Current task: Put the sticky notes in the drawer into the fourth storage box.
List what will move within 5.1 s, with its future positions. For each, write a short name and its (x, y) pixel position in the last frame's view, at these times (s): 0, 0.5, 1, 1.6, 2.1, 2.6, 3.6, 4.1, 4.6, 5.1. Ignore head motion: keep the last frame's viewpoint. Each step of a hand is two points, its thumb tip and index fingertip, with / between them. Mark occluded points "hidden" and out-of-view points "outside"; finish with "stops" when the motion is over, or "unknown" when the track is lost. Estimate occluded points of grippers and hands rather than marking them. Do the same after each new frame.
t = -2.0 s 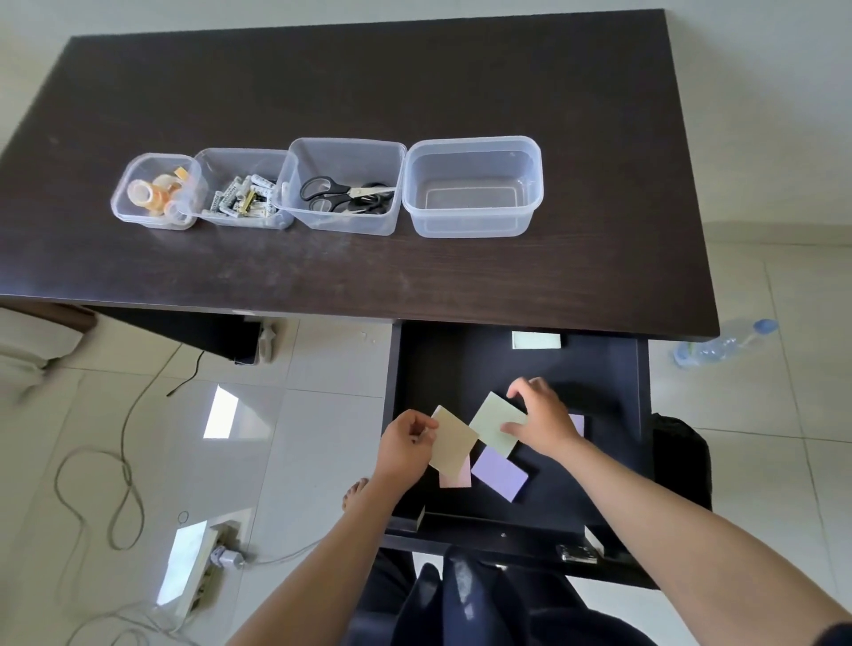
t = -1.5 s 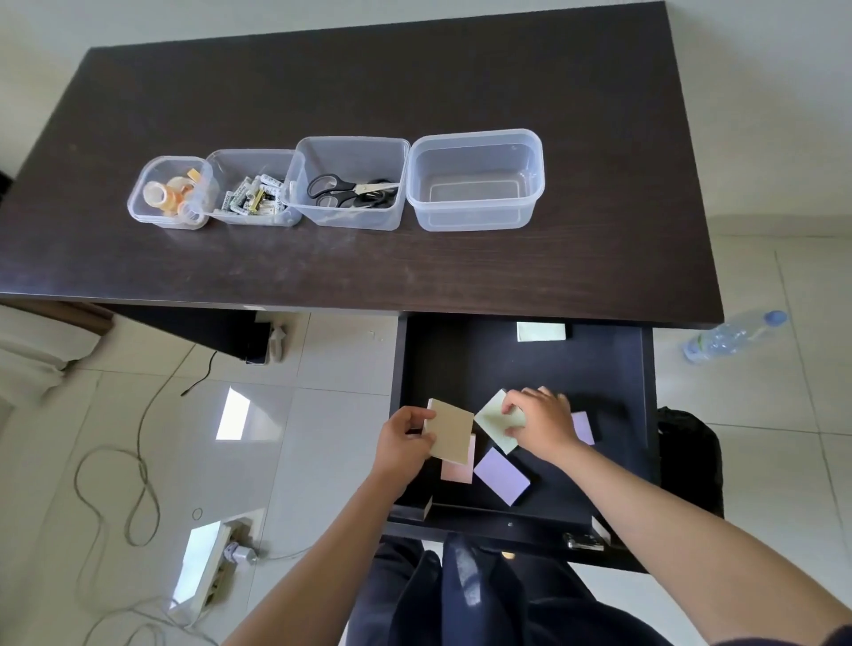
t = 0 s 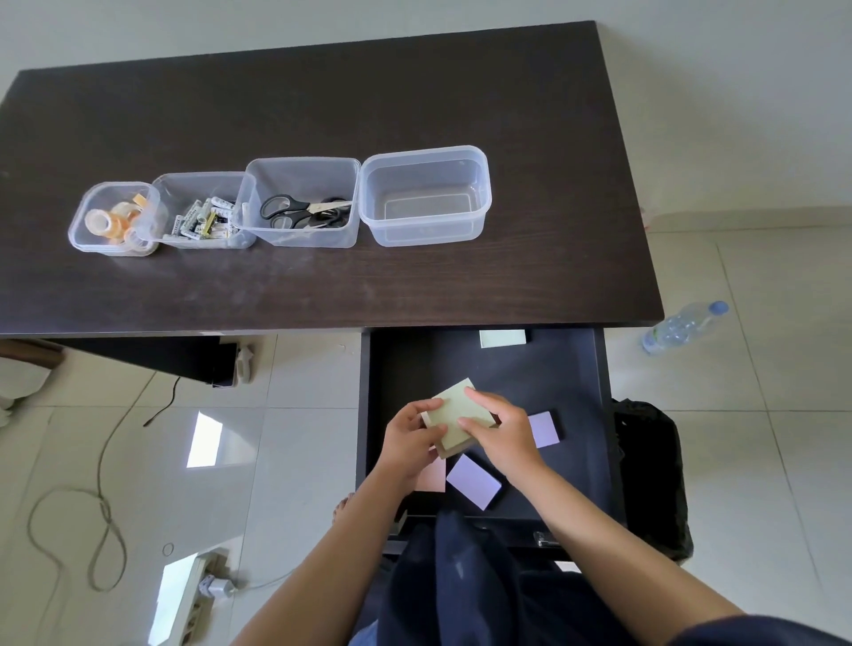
light green sticky note pad: (458, 412) (426, 420) (423, 430) (417, 436) (428, 441) (429, 436) hidden hidden hidden hidden
light green sticky note pad: (503, 337) (503, 337) (495, 363) (493, 408) (486, 423) (463, 428) (447, 432) (445, 429) (444, 433) (429, 449)
purple sticky note pad: (541, 430) (541, 430) (541, 430) (541, 430) (541, 430) (541, 430) (541, 430) (541, 430) (541, 430) (528, 446)
left hand: (447, 428)/(444, 408) (411, 434)/(411, 410) (409, 444)/(410, 419) (402, 451)/(406, 425) (412, 453)/(418, 426) (429, 438)/(429, 394) (434, 451)/(416, 388) (435, 437)/(409, 376) (438, 453)/(428, 387) (424, 469)/(417, 413)
right hand: (459, 421)/(464, 390) (489, 383)/(503, 343) (494, 424)/(503, 387) (504, 428)/(515, 396) (497, 405)/(495, 395) (458, 405)/(472, 379) (447, 419)/(471, 372) (446, 422)/(468, 371) (443, 425)/(460, 377) (519, 443)/(561, 420)

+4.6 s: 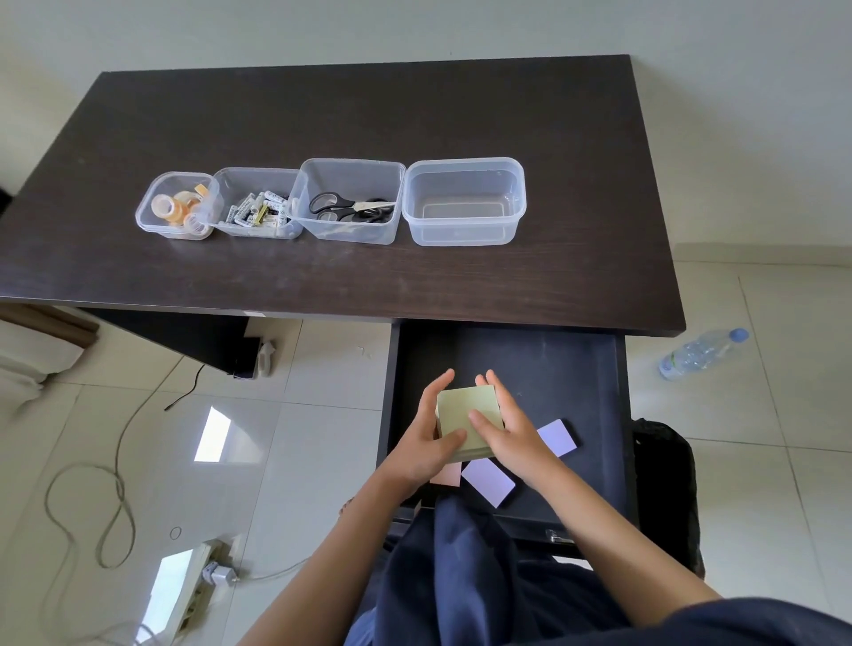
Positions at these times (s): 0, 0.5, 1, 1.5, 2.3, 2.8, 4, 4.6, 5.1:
light green sticky note pad: (469, 418) (454, 431) (451, 441) (457, 422) (483, 405) (491, 383) (453, 415) (451, 419) (466, 423)
purple sticky note pad: (554, 441) (547, 442) (538, 440) (492, 409) (467, 392) (474, 380) (433, 409) (432, 411) (448, 401)
purple sticky note pad: (489, 481) (489, 481) (489, 481) (489, 481) (489, 481) (489, 481) (485, 478) (499, 462) (475, 403)
left hand: (462, 436)/(456, 374) (448, 451)/(444, 398) (445, 462)/(441, 412) (465, 442)/(455, 390) (461, 398)/(445, 356) (469, 385)/(461, 337) (426, 404)/(420, 369) (420, 409)/(419, 374) (453, 407)/(458, 370)
right hand: (468, 412)/(486, 370) (536, 442)/(578, 425) (535, 452)/(553, 437) (493, 409)/(503, 372) (463, 388)/(471, 351) (475, 376)/(495, 339) (482, 497)/(502, 446) (501, 462)/(514, 441) (476, 409)/(494, 383)

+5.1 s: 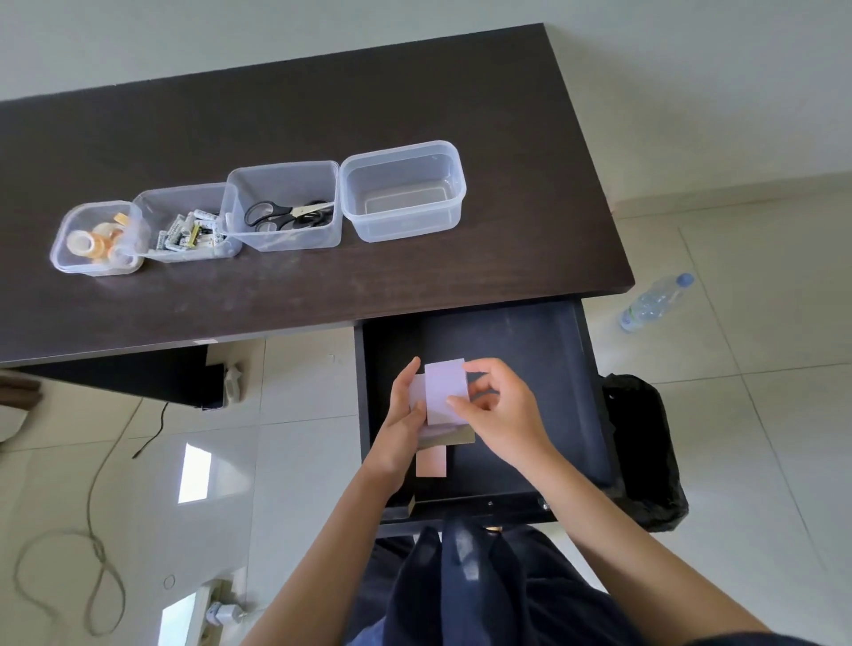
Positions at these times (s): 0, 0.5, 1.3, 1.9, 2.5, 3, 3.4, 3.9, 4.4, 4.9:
light green sticky note pad: (441, 413) (458, 415) hidden hidden (387, 431) (381, 433) (407, 419) (414, 409) (422, 398) (430, 379)
purple sticky note pad: (446, 392) (425, 410) (416, 404) (401, 406) (355, 432) (350, 432) (377, 419) (370, 400) hidden hidden
pink sticky note pad: (431, 459) (431, 459) (431, 459) (431, 459) (431, 451) (436, 447) (453, 386) (409, 402) (392, 404) (396, 387)
left hand: (426, 399)/(425, 361) (417, 388)/(404, 356) (411, 388)/(388, 355) (402, 394)/(380, 355) (351, 421)/(329, 385) (347, 422)/(327, 387) (372, 407)/(356, 372) (382, 393)/(372, 361) (382, 386)/(373, 357) (386, 367)/(368, 338)
right hand: (449, 397)/(462, 368) (430, 418)/(441, 382) (416, 402)/(433, 353) (417, 401)/(424, 360) (434, 476)/(443, 417) (451, 450)/(449, 434) (470, 381)/(469, 354) (421, 388)/(424, 368) (406, 385)/(416, 349) (396, 380)/(413, 332)

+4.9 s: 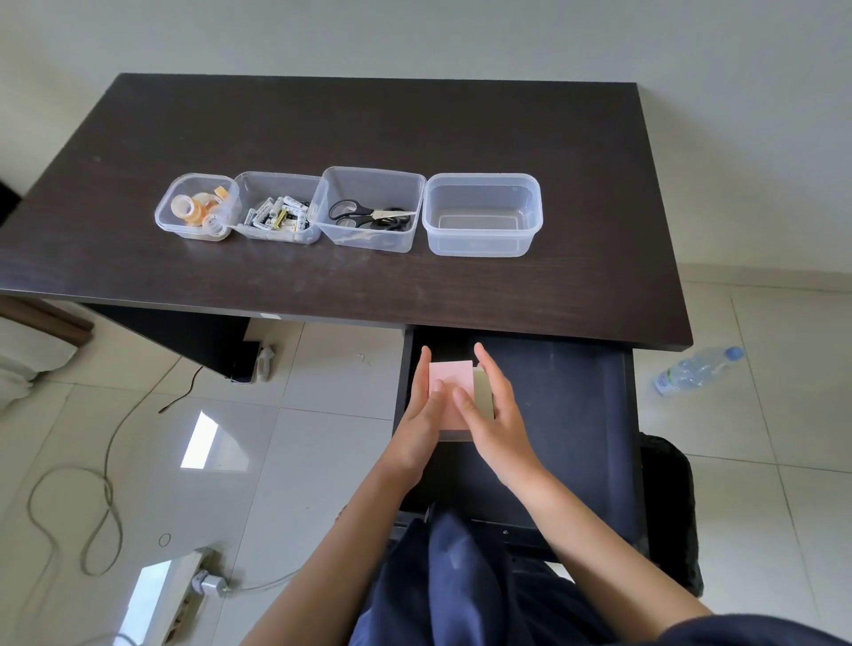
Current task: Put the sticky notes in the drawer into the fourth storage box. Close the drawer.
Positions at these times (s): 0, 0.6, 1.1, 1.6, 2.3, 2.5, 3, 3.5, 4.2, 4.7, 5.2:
light green sticky note pad: (482, 393) (445, 340) (360, 264) (438, 180) (468, 196) (469, 203) (477, 225) (474, 219) stops
pink sticky note pad: (451, 393) (413, 331) (323, 245) (405, 162) (445, 196) (447, 205) (450, 210) (451, 212) (449, 212) (447, 205) (447, 205)
left hand: (445, 372)/(430, 341) (404, 310)/(397, 290) (323, 239)/(338, 218) (403, 158)/(410, 145) (445, 221)/(445, 170) (444, 224)/(444, 171) (443, 224)/(444, 170) (444, 226)/(445, 172) (444, 226)/(444, 172) (438, 237)/(435, 180) (392, 452)/(400, 395)
right hand: (451, 386)/(472, 345) (414, 326)/(436, 286) (332, 239)/(361, 210) (416, 164)/(425, 135) (443, 199)/(454, 181) (444, 207)/(470, 191) (461, 198)/(484, 202) (455, 211)/(473, 215) (453, 214)/(470, 218) (481, 206)/(493, 190) (454, 431)/(468, 412)

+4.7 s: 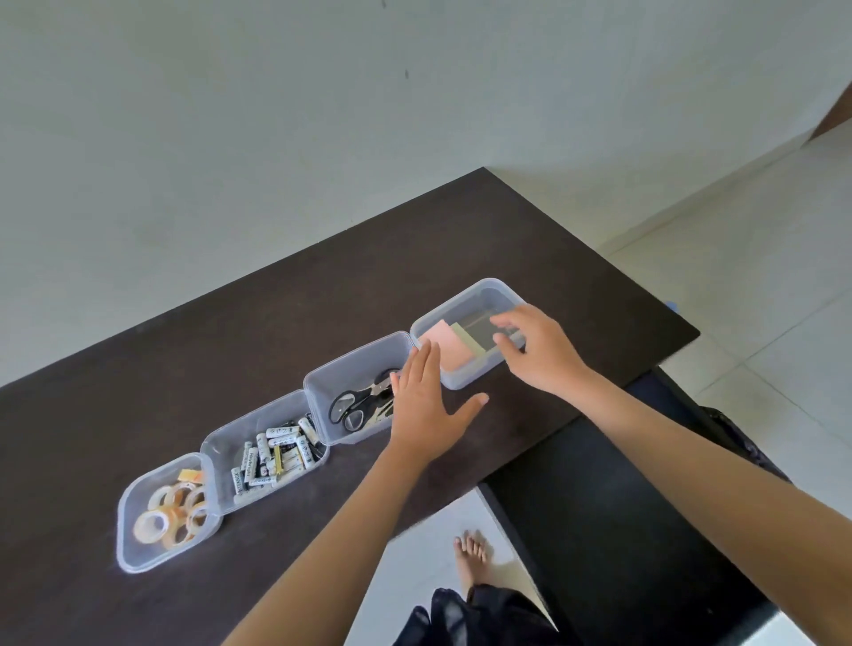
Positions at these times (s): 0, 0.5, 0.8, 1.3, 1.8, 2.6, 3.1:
black desk drawer: (632, 519) (632, 519) (632, 519) (623, 497) (631, 496) (573, 431) (562, 427)
left hand: (483, 387)/(438, 336) outside/(562, 570) outside outside outside (517, 540)/(523, 527) (512, 491)/(488, 487)
right hand: (494, 335)/(491, 314) (637, 565)/(627, 533) outside outside/(762, 622) outside/(770, 597) (594, 476)/(642, 441) (560, 437)/(605, 405)

